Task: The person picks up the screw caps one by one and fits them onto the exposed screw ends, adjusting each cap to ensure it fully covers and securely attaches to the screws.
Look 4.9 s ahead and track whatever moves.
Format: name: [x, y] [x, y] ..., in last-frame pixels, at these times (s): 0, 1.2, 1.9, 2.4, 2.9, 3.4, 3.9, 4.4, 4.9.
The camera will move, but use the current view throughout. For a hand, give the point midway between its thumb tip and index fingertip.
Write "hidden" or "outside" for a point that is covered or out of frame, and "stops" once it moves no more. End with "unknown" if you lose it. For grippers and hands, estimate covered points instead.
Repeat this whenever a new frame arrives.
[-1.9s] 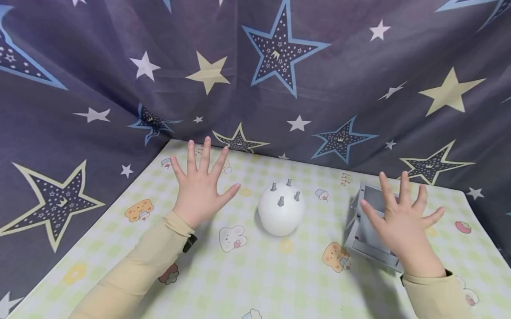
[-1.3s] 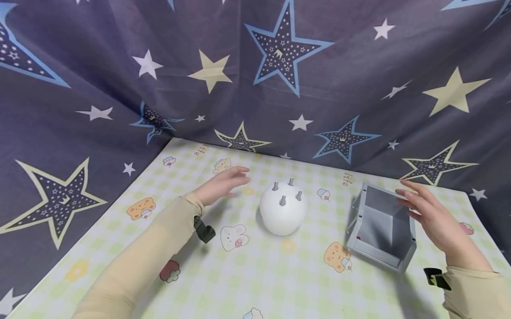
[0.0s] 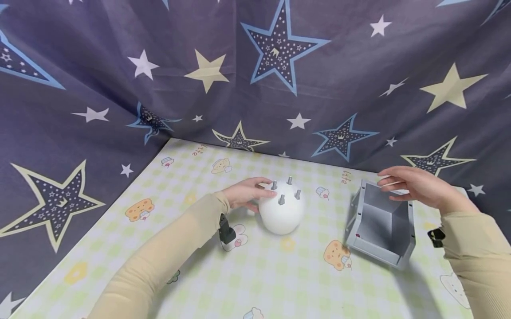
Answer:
red screw cap: hidden hidden hidden hidden hidden hidden [363, 225] [374, 212] [374, 187]
right hand: [374, 175] [354, 215] [351, 226] [350, 231] [349, 233] [350, 233] [354, 226] [363, 212] [368, 189]

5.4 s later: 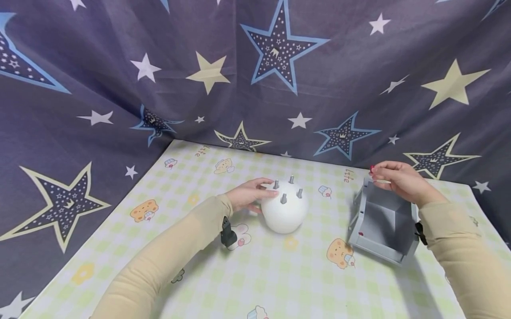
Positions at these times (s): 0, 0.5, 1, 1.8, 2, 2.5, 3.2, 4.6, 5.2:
red screw cap: [372, 169] [361, 157] [339, 158] [305, 165] [301, 166] [294, 169] [293, 172] stops
right hand: [366, 171] [354, 159] [333, 159] [299, 166] [294, 167] [287, 171] [286, 173] [286, 176] [286, 178]

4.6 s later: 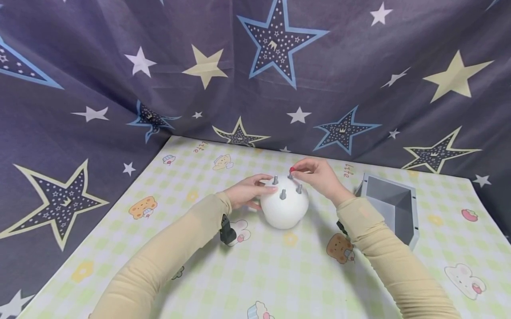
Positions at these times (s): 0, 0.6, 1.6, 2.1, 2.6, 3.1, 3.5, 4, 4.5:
right hand: [285, 172] [285, 173] [284, 172] [283, 173] [284, 172] [298, 164] [316, 168] [342, 180] [360, 200]

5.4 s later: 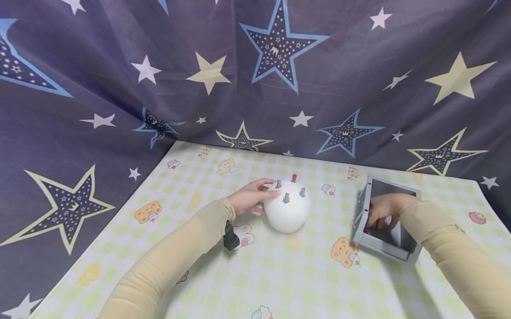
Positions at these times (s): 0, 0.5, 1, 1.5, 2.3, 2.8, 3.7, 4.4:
red screw cap: hidden hidden hidden hidden hidden [369, 224] [378, 198] [368, 178]
right hand: [361, 223] [358, 225] [358, 230] [356, 230] [357, 231] [358, 224] [369, 200] [360, 180]

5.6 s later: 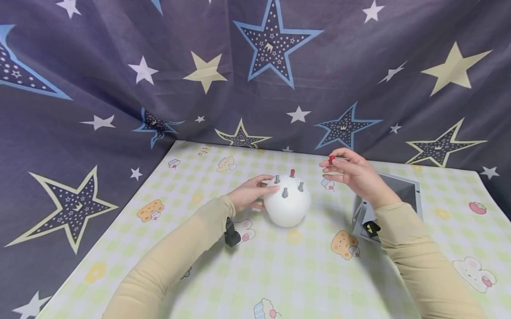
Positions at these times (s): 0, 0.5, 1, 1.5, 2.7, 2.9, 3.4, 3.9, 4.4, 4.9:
red screw cap: [331, 159] [307, 169] [303, 176] [302, 178] [301, 183] stops
right hand: [324, 160] [301, 171] [297, 177] [295, 180] [294, 185] [294, 185] [306, 168] [355, 145] [365, 171] [360, 193]

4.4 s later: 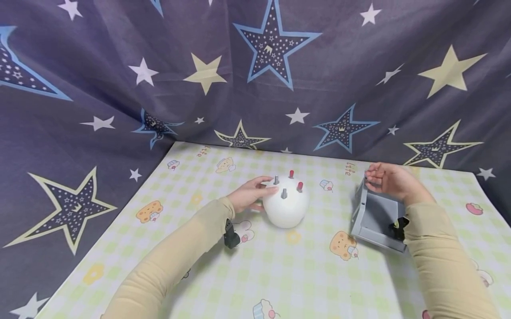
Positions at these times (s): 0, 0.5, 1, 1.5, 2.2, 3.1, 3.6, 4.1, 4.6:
right hand: [364, 171] [359, 194] [355, 209] [353, 219] [354, 226] [358, 228] [359, 230] [360, 231] [359, 218]

